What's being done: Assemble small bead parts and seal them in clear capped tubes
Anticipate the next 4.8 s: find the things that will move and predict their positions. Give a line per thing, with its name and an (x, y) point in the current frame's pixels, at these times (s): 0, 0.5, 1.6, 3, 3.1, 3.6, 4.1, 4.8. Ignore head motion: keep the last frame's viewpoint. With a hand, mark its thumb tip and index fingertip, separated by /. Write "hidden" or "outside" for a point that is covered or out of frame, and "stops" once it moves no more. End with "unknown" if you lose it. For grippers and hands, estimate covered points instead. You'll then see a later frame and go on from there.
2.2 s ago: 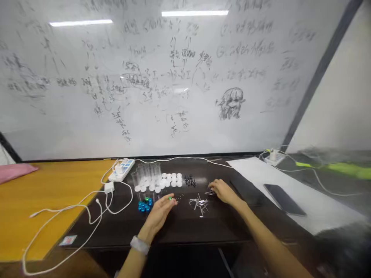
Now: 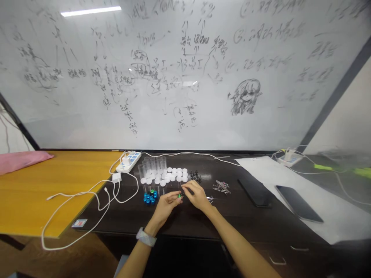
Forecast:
thin metal rod: (179, 188) (173, 185) (171, 188) (175, 190) (175, 190) (175, 191) (173, 188) (172, 189)
right hand: (185, 188)/(181, 187) (192, 181)/(187, 178) (191, 191)/(189, 192) (179, 195)/(177, 199) (180, 196)/(177, 199) (179, 196)/(177, 200) (178, 194)/(175, 197) (177, 194)/(175, 197)

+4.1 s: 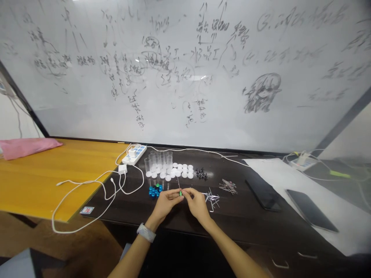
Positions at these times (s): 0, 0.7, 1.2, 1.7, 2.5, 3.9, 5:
small silver hex key: hidden hidden (204, 193) (200, 188) (190, 190) (189, 194) hidden
right hand: (184, 190)/(181, 192) (183, 190)/(180, 193) (207, 193)/(205, 194) (199, 182)/(197, 183) (189, 189)/(185, 188) (183, 191)/(185, 194) (188, 196)/(186, 200)

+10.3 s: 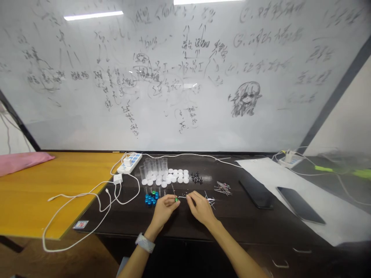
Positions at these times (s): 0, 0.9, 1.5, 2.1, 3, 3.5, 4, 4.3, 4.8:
thin metal rod: (174, 190) (169, 193) (171, 191) (165, 190) stops
small silver hex key: (183, 198) (186, 207) (186, 207) (186, 207) (186, 207) (186, 207) (186, 207) (186, 207) hidden
small black fitting: hidden hidden (201, 182) (178, 194) (179, 196) stops
right hand: (189, 196)/(188, 202) (200, 180)/(200, 181) (202, 181)/(202, 180) (182, 192)/(180, 192) (180, 198)/(179, 195) (181, 198)/(181, 196) (179, 199)/(180, 195) (179, 201)/(179, 194) (181, 195)/(180, 201)

